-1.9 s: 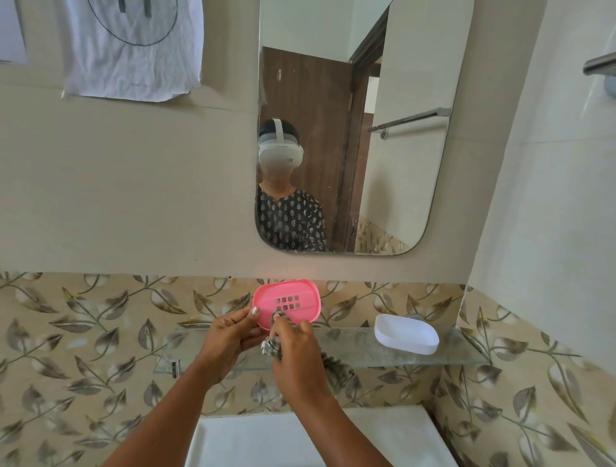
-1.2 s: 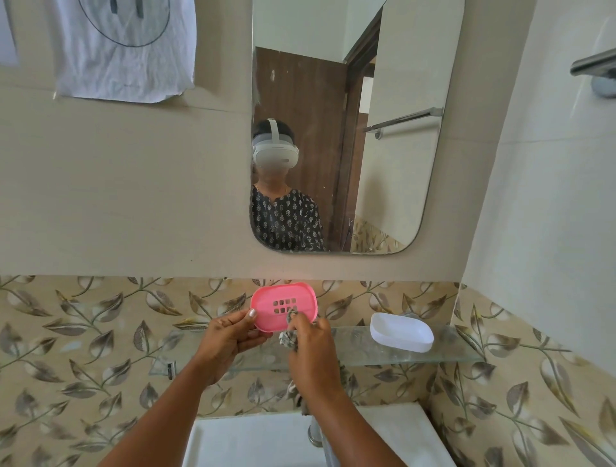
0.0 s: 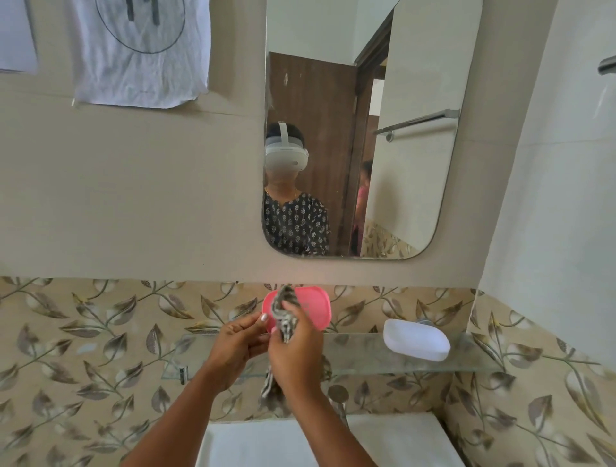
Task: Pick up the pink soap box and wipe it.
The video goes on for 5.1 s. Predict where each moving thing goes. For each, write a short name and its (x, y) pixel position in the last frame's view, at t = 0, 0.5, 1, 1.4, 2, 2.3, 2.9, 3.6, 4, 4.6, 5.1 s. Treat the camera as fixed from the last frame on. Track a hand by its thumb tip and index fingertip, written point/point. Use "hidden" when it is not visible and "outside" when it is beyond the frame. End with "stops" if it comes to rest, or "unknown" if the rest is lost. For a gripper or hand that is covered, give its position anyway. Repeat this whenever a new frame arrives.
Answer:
pink soap box base: (303, 303) (307, 306) (288, 317) (317, 310) (308, 309) (306, 307) (315, 308) (278, 310) (290, 314) stops
checkered rag: (284, 318) (290, 314) (304, 312) (331, 350) (337, 358) (337, 359) (332, 359) (341, 356) (302, 384) (313, 388) (311, 334)
left hand: (267, 322)/(279, 318) (271, 323)/(282, 319) (269, 324)/(281, 319) (272, 326)/(283, 316) (271, 324)/(283, 319) (277, 332)/(282, 311) (275, 338)/(282, 311) (281, 333)/(282, 309) (275, 335)/(279, 310) stops
right hand: (276, 328)/(280, 303) (293, 325)/(293, 295) (304, 320)/(306, 294) (281, 326)/(275, 295) (284, 337)/(272, 307) (289, 338)/(274, 302) (287, 324)/(281, 289) (295, 325)/(287, 290) (309, 322)/(309, 289) (321, 329)/(319, 306) (311, 341)/(310, 317)

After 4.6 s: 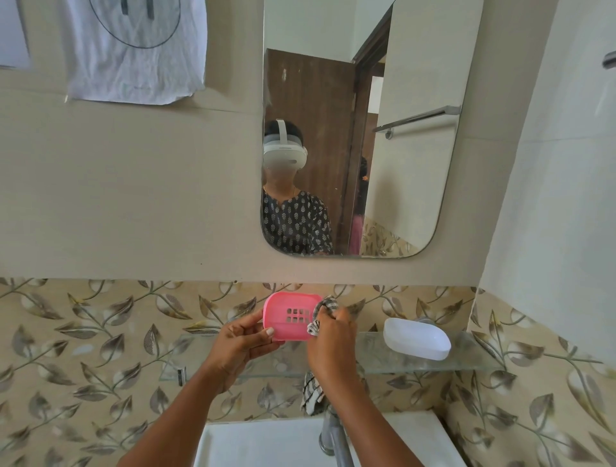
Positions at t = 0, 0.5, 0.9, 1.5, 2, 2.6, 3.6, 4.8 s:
pink soap box base: (295, 316) (293, 312) (293, 312) (293, 308) (293, 309) (293, 304) (299, 341) (277, 349)
checkered rag: (313, 388) (311, 333) (298, 345) (276, 357) (316, 345) (299, 349) (339, 390) (351, 345)
left hand: (273, 336)/(276, 308) (273, 336)/(273, 307) (273, 336)/(272, 307) (271, 336)/(272, 305) (272, 335)/(273, 306) (274, 333)/(273, 305) (290, 368)/(278, 313) (295, 365)/(277, 325)
right hand: (320, 328)/(319, 305) (310, 341)/(310, 316) (304, 359)/(292, 329) (281, 360)/(277, 366) (340, 321)/(334, 307) (303, 336)/(283, 326) (318, 345)/(323, 339) (285, 339)/(286, 332)

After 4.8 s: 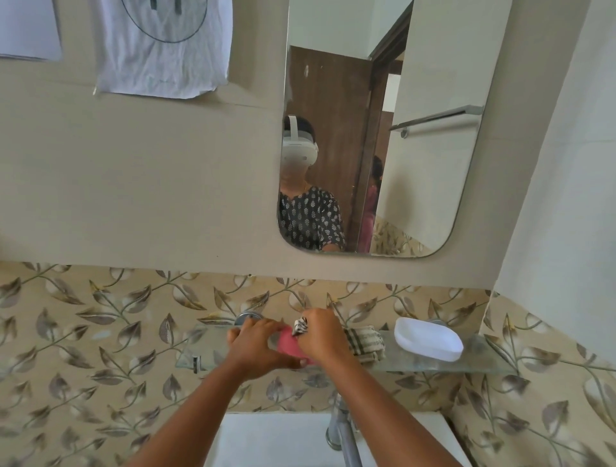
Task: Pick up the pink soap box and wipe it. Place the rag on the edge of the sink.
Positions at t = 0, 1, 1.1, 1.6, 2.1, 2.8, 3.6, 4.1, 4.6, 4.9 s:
pink soap box base: (290, 343) (287, 347) (288, 347) (287, 346) (293, 341) (289, 341) (307, 339) stops
checkered rag: (362, 343) (357, 339) (359, 341) (359, 339) (368, 346) (365, 346) (358, 288) (396, 319) (552, 464) outside
left hand: (306, 359)/(290, 320) (305, 358)/(289, 319) (305, 358)/(290, 319) (305, 360)/(293, 320) (305, 356)/(290, 318) (308, 361)/(291, 321) (323, 283)/(315, 269) (359, 276)/(355, 284) (485, 398)/(482, 402) outside
right hand: (297, 334)/(298, 326) (298, 343)/(293, 337) (301, 339)/(297, 335) (293, 351)/(286, 339) (308, 336)/(315, 325) (308, 335)/(307, 327) (355, 254)/(355, 248) (393, 274)/(401, 269) (534, 411)/(539, 405) outside

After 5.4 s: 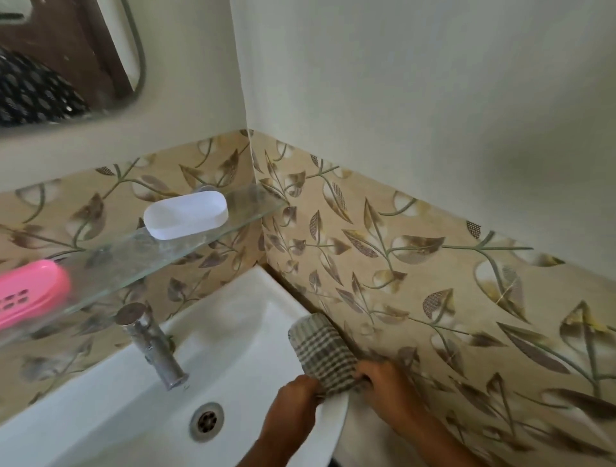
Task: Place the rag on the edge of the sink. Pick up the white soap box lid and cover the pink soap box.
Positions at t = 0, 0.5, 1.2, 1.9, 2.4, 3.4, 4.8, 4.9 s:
checkered rag: (324, 353) (329, 373) (328, 382) (324, 388) hidden hidden hidden hidden
white soap box lid: (186, 215) (186, 215) (186, 215) (186, 215) (186, 215) (174, 208) outside outside
left hand: (321, 390)/(326, 383) (316, 433)/(317, 416) (327, 451)/(328, 433) (145, 205)/(142, 186) (152, 209)/(132, 192) (123, 221)/(127, 219) outside outside
right hand: (365, 378)/(355, 381) (364, 411)/(363, 411) (370, 423)/(355, 421) (167, 170)/(163, 178) (183, 195)/(179, 203) (213, 188)/(216, 191) outside outside

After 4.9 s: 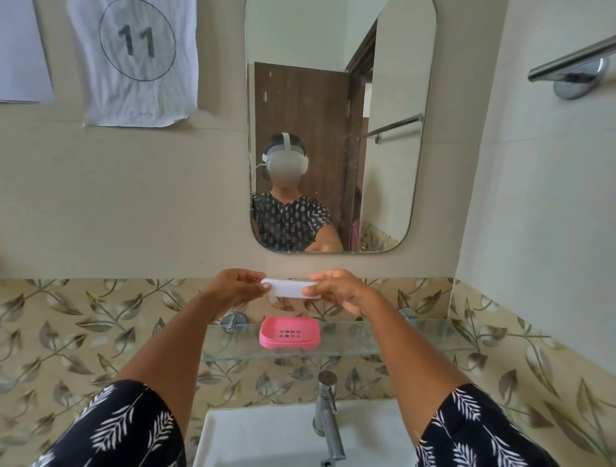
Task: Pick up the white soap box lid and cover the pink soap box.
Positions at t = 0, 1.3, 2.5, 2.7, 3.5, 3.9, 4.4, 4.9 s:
pink soap box base: (290, 333) (290, 333) (290, 333) (290, 333) (290, 333) (291, 346) (289, 352) (284, 341)
white soap box lid: (290, 288) (288, 321) (287, 323) (287, 324) (288, 325) (290, 325) (294, 328) (295, 309)
left hand: (267, 291)/(266, 281) (267, 333)/(268, 315) (270, 322)/(269, 315) (270, 324)/(268, 317) (269, 325)/(269, 323) (272, 330)/(273, 326) (276, 323)/(275, 324) (280, 319)/(281, 316)
right hand: (304, 293)/(310, 282) (306, 337)/(306, 310) (305, 341)/(303, 315) (306, 340)/(303, 315) (297, 329)/(301, 317) (302, 332)/(304, 316) (311, 329)/(312, 305) (308, 303)/(303, 295)

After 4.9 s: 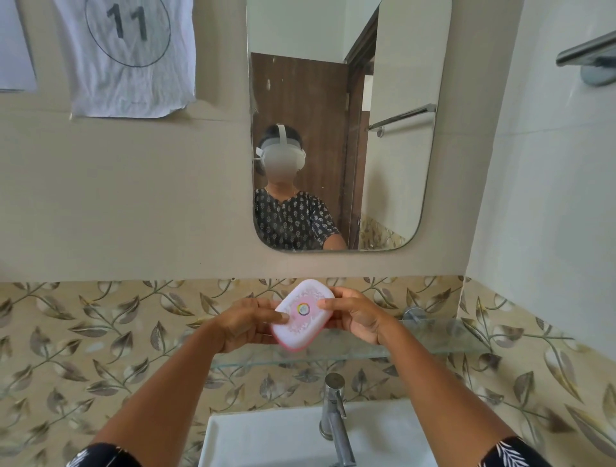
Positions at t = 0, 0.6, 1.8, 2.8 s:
pink soap box base: (293, 347) (288, 318) (310, 329) (322, 342)
white soap box lid: (303, 312) (308, 314) (311, 305) (322, 322)
left hand: (287, 323)/(288, 319) (296, 340)/(297, 321) (292, 297)/(287, 309) (305, 310)/(290, 331)
right hand: (317, 305)/(310, 296) (319, 299)/(320, 287) (320, 299)/(333, 303) (335, 308)/(350, 319)

